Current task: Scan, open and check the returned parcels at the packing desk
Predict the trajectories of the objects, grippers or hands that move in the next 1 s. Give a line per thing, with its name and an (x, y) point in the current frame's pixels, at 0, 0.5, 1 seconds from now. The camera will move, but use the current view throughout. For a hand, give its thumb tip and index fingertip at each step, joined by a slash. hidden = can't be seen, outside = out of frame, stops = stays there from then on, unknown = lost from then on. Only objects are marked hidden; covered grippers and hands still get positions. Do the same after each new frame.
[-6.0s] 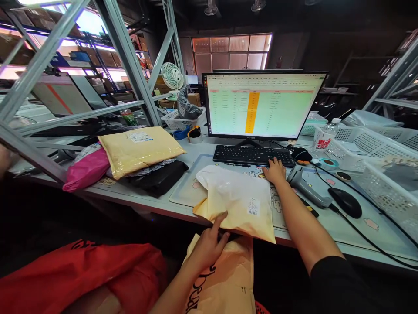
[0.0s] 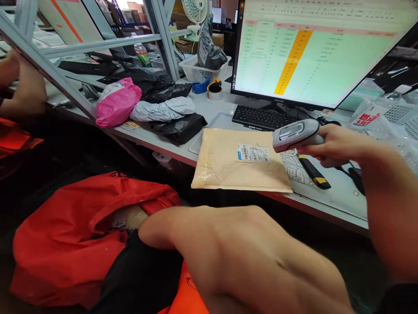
gray barcode scanner: (300, 135) (327, 149) hidden
right hand: (300, 149)/(305, 146) (318, 156)/(329, 155) (294, 136)/(300, 133)

